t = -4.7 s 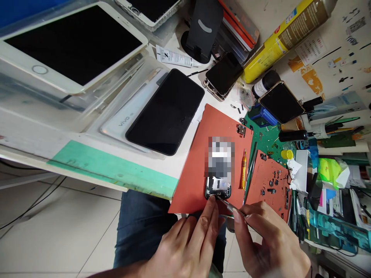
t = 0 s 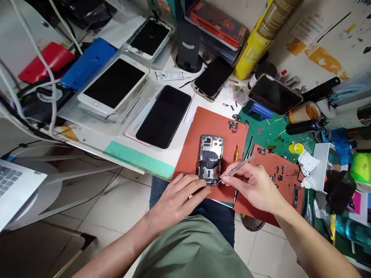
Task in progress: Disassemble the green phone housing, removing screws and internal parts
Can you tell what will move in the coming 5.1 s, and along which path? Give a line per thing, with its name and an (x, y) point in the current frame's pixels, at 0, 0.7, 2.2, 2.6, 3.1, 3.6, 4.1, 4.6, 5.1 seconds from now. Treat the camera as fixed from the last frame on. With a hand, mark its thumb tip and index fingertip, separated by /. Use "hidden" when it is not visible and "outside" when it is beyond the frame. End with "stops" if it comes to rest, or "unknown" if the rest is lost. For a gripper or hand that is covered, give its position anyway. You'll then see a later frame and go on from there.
opened phone housing: (210, 160) (210, 160) (210, 159) (209, 161) (205, 177) (200, 175) (195, 174) (197, 149) (201, 148)
slim flat metal tool: (235, 169) (233, 165) (234, 170) (228, 166) (229, 184) (319, 210) hidden hidden hidden
long steel tweezers: (247, 155) (247, 155) (247, 155) (247, 155) (247, 155) (247, 155) (247, 155) (252, 158) (246, 184)
left hand: (200, 194)/(210, 190) (201, 189)/(210, 187) (200, 187)/(203, 181) (200, 188)/(201, 178) (208, 188)/(209, 161) unknown
right hand: (224, 176)/(223, 179) (221, 174)/(219, 176) (227, 175)/(223, 174) (216, 170)/(216, 177) (218, 189)/(217, 198) (314, 210)/(321, 208) (263, 179)/(258, 180) (252, 143)/(254, 146) (240, 186)/(241, 182)

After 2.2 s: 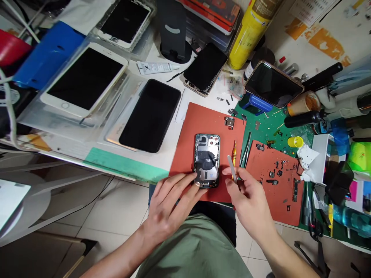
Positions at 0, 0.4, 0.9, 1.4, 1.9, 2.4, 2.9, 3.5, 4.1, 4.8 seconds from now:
opened phone housing: (206, 160) (206, 162) (202, 181) (196, 180) (191, 179) (191, 150) (196, 150) (199, 157) stops
slim flat metal tool: (232, 170) (227, 167) (228, 187) (318, 202) hidden hidden hidden hidden hidden hidden
long steel tweezers: (246, 151) (246, 151) (246, 151) (246, 151) (246, 151) (251, 155) (246, 186) (242, 191) (241, 193) (240, 194)
left hand: (197, 190)/(200, 184) (198, 192)/(197, 182) (205, 196)/(205, 163) unknown
right hand: (225, 176)/(221, 175) (213, 172)/(214, 178) (217, 195)/(216, 202) (313, 202)/(320, 199) (264, 177)/(257, 177) (250, 140)/(253, 142) (240, 188)/(241, 183) (230, 189)/(233, 187) (227, 190)/(232, 188) (226, 190)/(232, 189)

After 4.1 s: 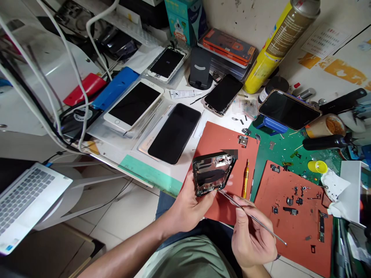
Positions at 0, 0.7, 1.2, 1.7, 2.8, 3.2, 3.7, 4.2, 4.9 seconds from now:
long steel tweezers: (253, 217) (253, 217) (252, 217) (252, 218) (253, 217) (251, 218) (253, 218) (253, 217) (254, 191)
left hand: (215, 192)/(214, 171) (215, 191)/(215, 172) (216, 193)/(215, 169) (215, 192)/(213, 170) (215, 192)/(214, 171) (215, 193)/(216, 172) (215, 192)/(214, 170) (215, 192)/(214, 172) (207, 182)/(211, 158)
right hand: (238, 211)/(243, 209) (237, 211)/(243, 210) (236, 210)/(242, 209) (236, 212)/(243, 210) (236, 211)/(243, 209) (235, 212)/(242, 211) (236, 211)/(243, 211) (237, 211)/(243, 209) (248, 198)/(240, 198)

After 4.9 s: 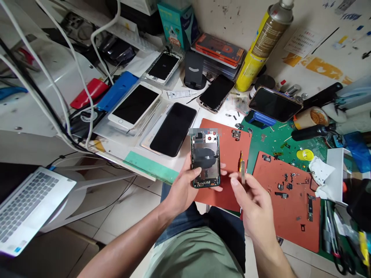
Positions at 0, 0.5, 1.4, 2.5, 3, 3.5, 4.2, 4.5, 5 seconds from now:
opened phone housing: (206, 159) (212, 168) stops
gold precision screwdriver: (240, 161) (240, 161) (240, 161) (240, 161) (248, 179) (325, 262) (311, 249) (301, 242) (253, 215)
long steel tweezers: (243, 174) (238, 175) (236, 185) (254, 175) (249, 178) stops
left hand: (204, 171)/(207, 151) (197, 171)/(205, 160) (202, 197)/(209, 190) unknown
right hand: (241, 183)/(234, 184) (225, 177)/(219, 183) (234, 185)/(231, 187) (252, 195)/(246, 193) (253, 194)/(244, 192) (307, 255)/(328, 265) (290, 240)/(317, 254) (294, 240)/(307, 244) (255, 216)/(261, 211)

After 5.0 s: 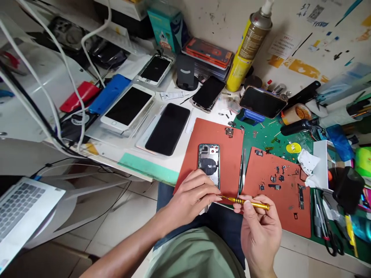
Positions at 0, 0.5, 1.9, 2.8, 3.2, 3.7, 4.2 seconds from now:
gold precision screwdriver: (246, 202) (247, 206) (243, 201) (227, 201) (227, 201) (217, 195) (213, 193)
left hand: (217, 196)/(222, 195) (216, 195)/(218, 197) (216, 198)/(215, 195) (200, 194)/(207, 193) stops
right hand: (249, 203)/(254, 199) (246, 207)/(255, 204) (241, 202)/(249, 195) (224, 200)/(226, 196) (225, 200)/(225, 195) (219, 200)/(216, 194) (220, 202)/(212, 194)

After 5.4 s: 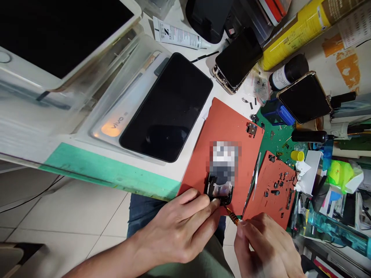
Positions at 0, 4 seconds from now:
right hand: (243, 225)/(238, 226) (295, 207)/(286, 198)

